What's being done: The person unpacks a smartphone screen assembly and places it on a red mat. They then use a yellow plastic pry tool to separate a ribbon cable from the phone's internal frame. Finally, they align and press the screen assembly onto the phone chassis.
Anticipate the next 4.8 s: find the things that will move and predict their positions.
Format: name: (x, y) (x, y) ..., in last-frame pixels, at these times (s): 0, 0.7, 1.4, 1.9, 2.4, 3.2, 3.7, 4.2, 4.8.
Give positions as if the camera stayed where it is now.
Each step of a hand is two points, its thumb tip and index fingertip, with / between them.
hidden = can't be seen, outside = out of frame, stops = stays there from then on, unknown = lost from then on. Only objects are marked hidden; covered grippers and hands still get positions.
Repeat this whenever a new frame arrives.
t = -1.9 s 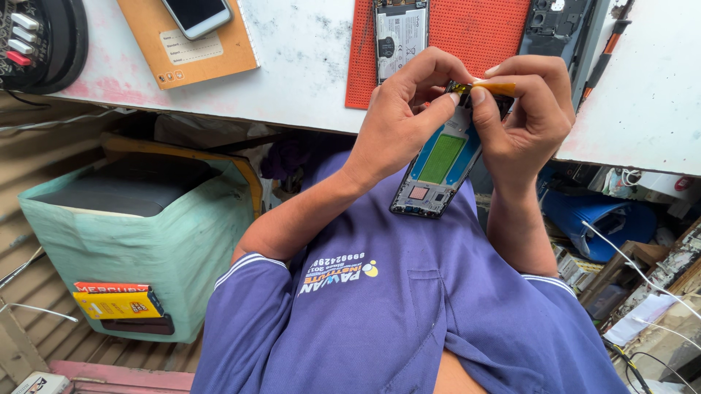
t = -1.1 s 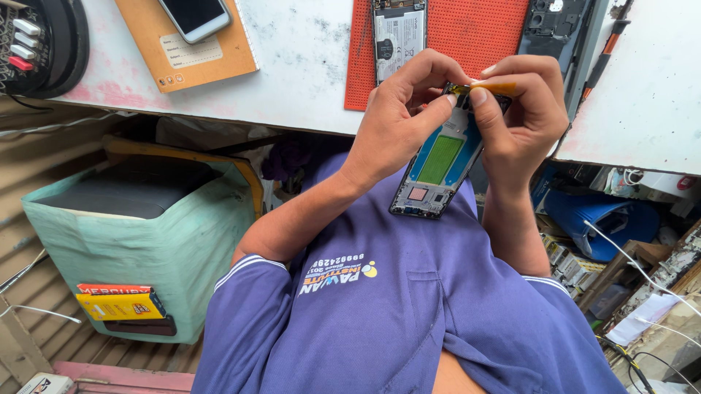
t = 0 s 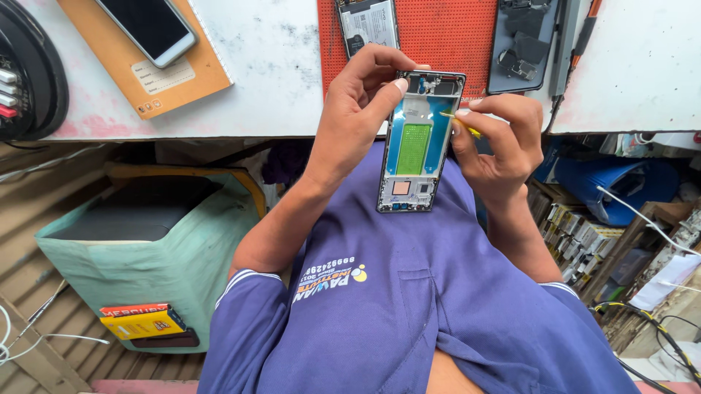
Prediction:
smartphone screen assembly: (418, 143) (365, 129) (331, 115) (327, 109) (293, 103) (265, 96) (264, 97) (265, 99) (278, 100)
small yellow plastic strip: (464, 125) (464, 49) (551, 82) (519, 129) (490, 126) (477, 125) (468, 119) (473, 118) (466, 117)
left hand: (403, 85)/(411, 67) (344, 101)/(324, 54) (308, 88)/(280, 45) (312, 80)/(292, 33) (276, 70)/(259, 20) (245, 58)/(228, 6) (242, 59)/(226, 6) (245, 62)/(228, 10) (258, 64)/(245, 13)
right hand: (451, 118)/(464, 111) (463, 52)/(469, 50) (543, 84)/(550, 84) (514, 129)/(521, 130) (485, 125)/(492, 129) (465, 127)/(484, 123) (462, 145)/(481, 120) (438, 138)/(452, 116) (502, 150)/(514, 136)

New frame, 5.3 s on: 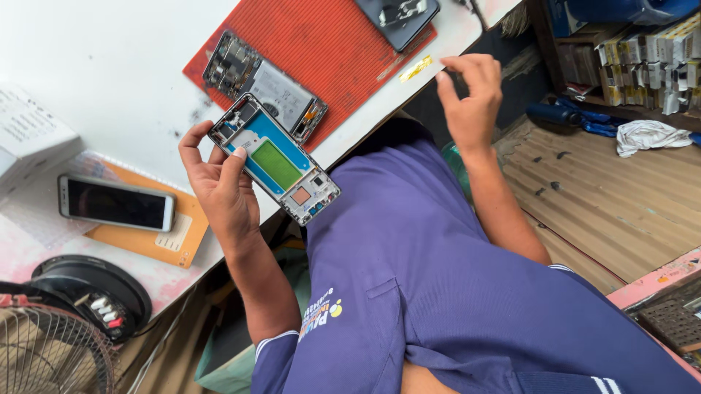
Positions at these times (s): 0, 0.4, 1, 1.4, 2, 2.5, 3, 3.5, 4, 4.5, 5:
smartphone screen assembly: (274, 160) (245, 19) (284, 29) (298, 31) stops
small yellow plastic strip: (416, 69) (416, 69) (416, 69) (416, 69) (416, 69) (416, 69) (416, 69) (422, 66) (423, 85) (424, 104) (429, 111)
left hand: (238, 147)/(202, 122) (206, 7)/outside outside (427, 72)/(420, 65) (427, 64)/(424, 71) (431, 68)/(431, 73) (431, 73)/(426, 67) (437, 64)/(436, 59) (426, 72)/(426, 66) (432, 104)/(429, 97) (435, 140)/(452, 123)
right hand: (446, 74)/(449, 62) (439, 67)/(440, 56) (458, 61)/(458, 50) (477, 56)/(478, 46) (490, 47)/(488, 40) (506, 32)/(504, 26) (527, 17)/(524, 11) (532, 12)/(529, 5) (532, 14)/(529, 7) (489, 70)/(479, 68) (446, 114)/(430, 118)

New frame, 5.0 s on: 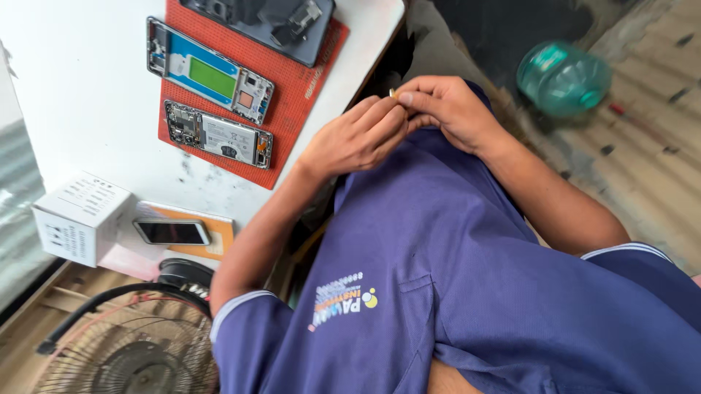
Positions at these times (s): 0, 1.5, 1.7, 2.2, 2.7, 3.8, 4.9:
smartphone screen assembly: (209, 72) (209, 72) (209, 72) (209, 72) (209, 72) (209, 72) (393, 24)
left hand: (392, 135)/(406, 113) (296, 122)/(298, 116) (299, 119)/(301, 113) (297, 125)/(299, 120) (296, 127)/(297, 122) (327, 91)/(308, 78) (391, 64)/(386, 41)
right hand: (408, 95)/(396, 101) (388, 43)/(391, 49) (384, 44)/(394, 45) (413, 2)/(403, 16) (386, 34)/(407, 17) (376, 7)/outside outside

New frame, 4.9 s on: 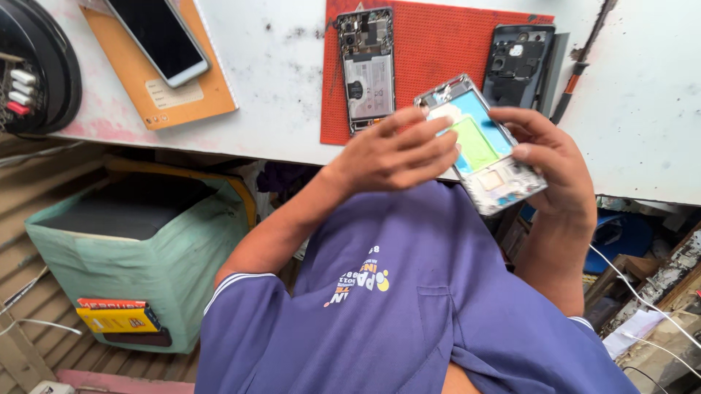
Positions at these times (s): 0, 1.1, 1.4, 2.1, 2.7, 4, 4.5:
smartphone screen assembly: (480, 144) (410, 94) (406, 95) (407, 81) (397, 83) (372, 87) (347, 87)
left hand: (438, 152)/(461, 143) (394, 118)/(413, 113) (401, 122)/(418, 110) (402, 128)/(404, 114) (399, 157)/(399, 137) (421, 149)/(418, 126) (388, 104)/(387, 92)
right hand: (525, 150)/(503, 112) (429, 105)/(461, 52) (430, 104)/(460, 52) (432, 97)/(476, 49) (434, 99)/(479, 53) (431, 130)/(452, 83) (426, 132)/(434, 88)

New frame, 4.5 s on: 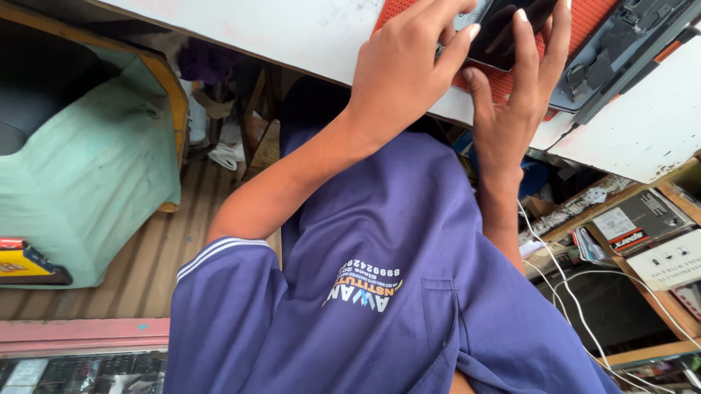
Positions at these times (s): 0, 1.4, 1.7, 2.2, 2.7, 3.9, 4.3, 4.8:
smartphone screen assembly: (518, 20) outside outside (509, 1) (514, 17) outside outside outside
left hand: (467, 31)/(466, 8) (498, 19)/(502, 7) (463, 38)/(467, 18) (446, 65)/(454, 13) (451, 74)/(473, 31) (423, 68)/(440, 35) (430, 60)/(442, 35) (459, 77)/(456, 30)
right hand: (472, 74)/(522, 23) (494, 30)/outside (469, 30)/outside (473, 49)/(560, 2) (487, 42)/(547, 13) (473, 65)/(482, 49) (474, 64)/(478, 48) (471, 62)/(478, 42)

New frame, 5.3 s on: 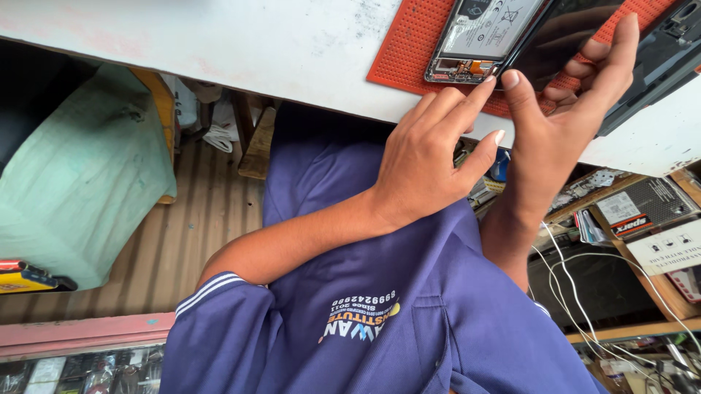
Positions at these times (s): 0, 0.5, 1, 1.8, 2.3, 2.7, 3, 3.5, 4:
smartphone screen assembly: (564, 24) (568, 17) (574, 6) (556, 21) (548, 30) (549, 27) (550, 25) (551, 19) (552, 16)
left hand: (497, 138)/(490, 78) (490, 136)/(480, 73) (488, 137)/(473, 70) (467, 80)/outside (469, 90)/(449, 9) (475, 82)/(448, 1) (477, 76)/outside (480, 69)/outside (473, 72)/outside
right hand: (508, 95)/(617, 40) (510, 99)/(608, 36) (514, 93)/(614, 32) (495, 94)/(605, 41) (487, 100)/(596, 49) (486, 97)/(595, 47) (484, 90)/(595, 46) (484, 93)/(597, 43) (483, 91)/(597, 40)

